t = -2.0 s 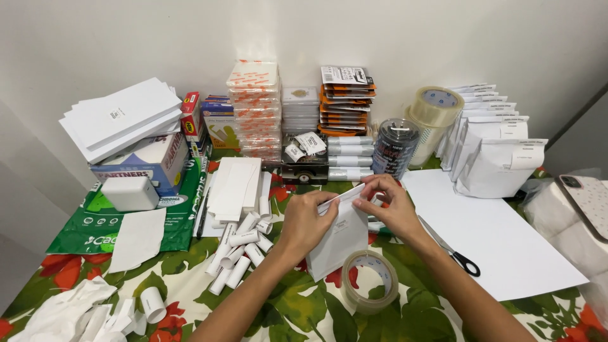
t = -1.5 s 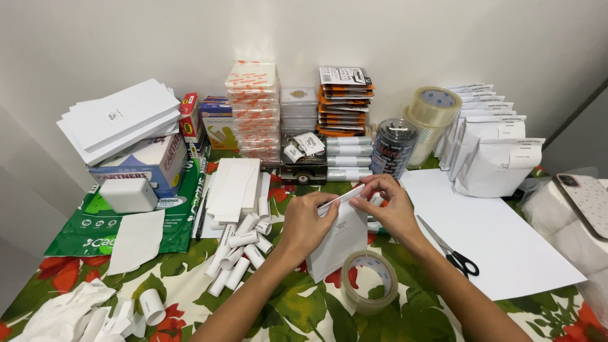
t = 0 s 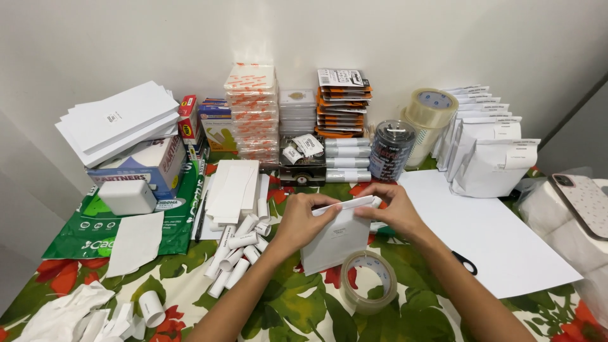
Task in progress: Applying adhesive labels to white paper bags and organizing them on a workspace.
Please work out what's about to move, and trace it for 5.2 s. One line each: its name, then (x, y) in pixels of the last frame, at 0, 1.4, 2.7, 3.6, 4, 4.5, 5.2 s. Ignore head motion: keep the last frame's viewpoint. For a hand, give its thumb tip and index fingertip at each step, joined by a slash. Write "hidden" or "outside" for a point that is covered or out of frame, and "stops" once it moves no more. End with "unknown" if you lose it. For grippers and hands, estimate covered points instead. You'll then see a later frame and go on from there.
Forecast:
white paper bag with folded top: (336, 237) (338, 239) (315, 189) (316, 170) stops
clear packing tape roll: (369, 281) (369, 281) (369, 281) (369, 281) (369, 281) (370, 283) (386, 254)
left hand: (335, 207)/(340, 202) (339, 208)/(340, 202) (306, 191)/(286, 162) (302, 179)/(281, 167) (306, 184)/(278, 156) (347, 304)/(365, 306) (349, 280)/(362, 261)
right hand: (353, 215)/(354, 200) (356, 210)/(361, 208) (329, 155)/(332, 155) (321, 138)/(328, 138) (342, 145)/(354, 132) (414, 235)/(403, 217) (387, 287)/(382, 259)

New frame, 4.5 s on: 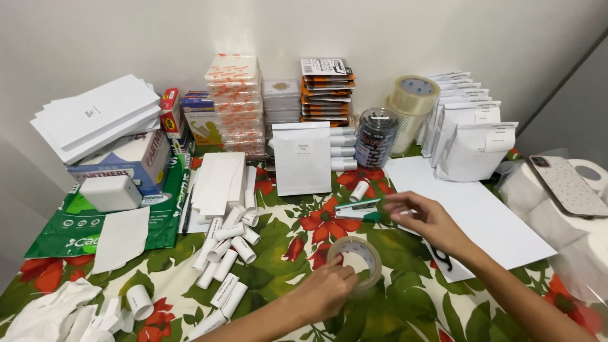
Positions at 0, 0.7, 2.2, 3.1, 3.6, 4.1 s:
clear packing tape roll: (354, 265) (368, 235) (356, 228) (350, 251) (351, 258) (354, 261)
left hand: (333, 286)/(351, 287) (332, 261)/(344, 242) (340, 215)/(341, 216) (345, 204)/(345, 209) (340, 207)/(342, 211) (351, 211)/(352, 217)
right hand: (394, 216)/(384, 200) (369, 266)/(365, 241) (356, 257)/(356, 236) (350, 267)/(350, 240) (351, 266)/(349, 245) (387, 256)/(379, 254)

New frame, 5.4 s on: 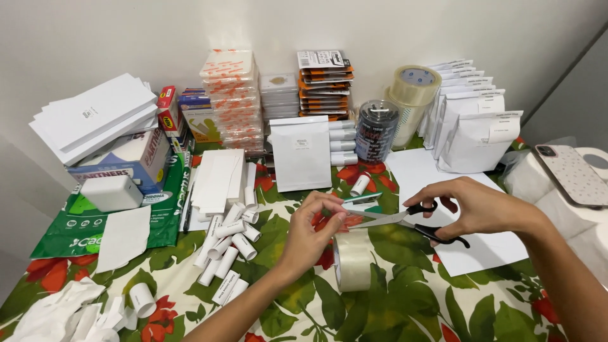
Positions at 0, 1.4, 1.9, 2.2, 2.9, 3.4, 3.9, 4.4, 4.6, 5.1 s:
white paper bag with folded top: (301, 154) (301, 154) (301, 154) (301, 154) (301, 154) (301, 154) (301, 154) (306, 160) (318, 173) (330, 201)
clear packing tape roll: (352, 260) (350, 259) (350, 256) (347, 260) (336, 259) stops
black-handled scissors: (404, 219) (405, 216) (396, 210) (414, 186) (429, 227) (424, 227) (417, 229) (401, 232) stops
left hand: (344, 214)/(345, 215) (324, 205)/(316, 189) (354, 265)/(307, 211) (355, 277)/(320, 211) (336, 295)/(359, 242) (336, 258)/(347, 231) (293, 151)/(278, 131) (282, 132)/(281, 127) (290, 147)/(290, 144) (300, 170)/(301, 165)
right hand: (435, 237)/(404, 208) (428, 224)/(403, 208) (419, 223)/(400, 204) (417, 207)/(417, 181) (446, 242)/(445, 242) (380, 227)/(374, 223) (369, 218)/(369, 210) (372, 222)/(373, 206) (360, 185)/(379, 152) (337, 177)/(355, 126)

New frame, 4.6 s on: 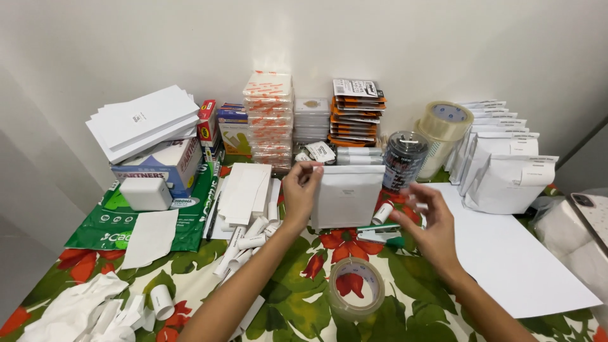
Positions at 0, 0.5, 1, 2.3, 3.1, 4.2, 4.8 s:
white paper bag with folded top: (347, 198) (357, 226) (377, 229) (372, 229) (370, 226) (371, 230) (372, 232)
left hand: (321, 169)/(322, 166) (330, 193)/(331, 188) (354, 197)/(357, 199) (343, 198)/(354, 198) (353, 203)/(357, 200) (350, 201)/(353, 203) (353, 204)/(355, 203)
right hand: (389, 214)/(409, 184) (366, 203)/(388, 156) (398, 194)/(417, 162) (360, 206)/(371, 208) (360, 207)/(381, 208) (361, 211)/(363, 204) (367, 208)/(369, 205)

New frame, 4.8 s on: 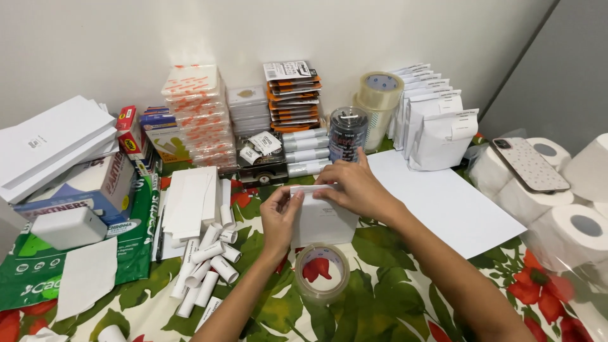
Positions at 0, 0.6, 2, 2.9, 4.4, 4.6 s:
white paper bag with folded top: (325, 217) (371, 183) (264, 211) (280, 210) (339, 246) (346, 249)
clear packing tape roll: (321, 273) (321, 273) (321, 273) (321, 273) (421, 194) (421, 194)
curled white printed label: hidden hidden (332, 197) (394, 285) hidden hidden
left hand: (302, 192)/(305, 190) (339, 160)/(341, 152) (267, 221)/(249, 215) (278, 218)/(261, 205) (334, 252)/(316, 234) (341, 254)/(323, 237)
right hand: (316, 194)/(317, 190) (387, 197)/(388, 172) (328, 191)/(339, 195) (382, 268)/(386, 277) (419, 208)/(423, 203) (419, 208)/(423, 205)

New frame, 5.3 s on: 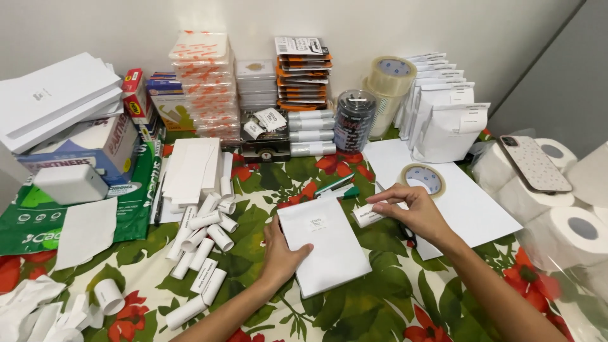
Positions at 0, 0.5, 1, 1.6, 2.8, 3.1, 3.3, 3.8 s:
white paper bag with folded top: (323, 245) (320, 247) (320, 247) (322, 245) (309, 239) (310, 239) stops
curled white printed label: (368, 215) (343, 227) (342, 223) (338, 228) (337, 217) (337, 218) stops
left hand: (310, 245)/(279, 214) (350, 250)/(330, 206) (336, 225)/(336, 239) (306, 202)/(302, 198) (327, 198)/(329, 195) (327, 200)/(329, 198) (324, 204)/(328, 203) (322, 204)/(324, 202)
right hand: (373, 207)/(368, 201) (350, 219)/(341, 205) (339, 205)/(335, 182) (328, 216)/(324, 203) (338, 203)/(335, 189) (344, 202)/(340, 195) stops

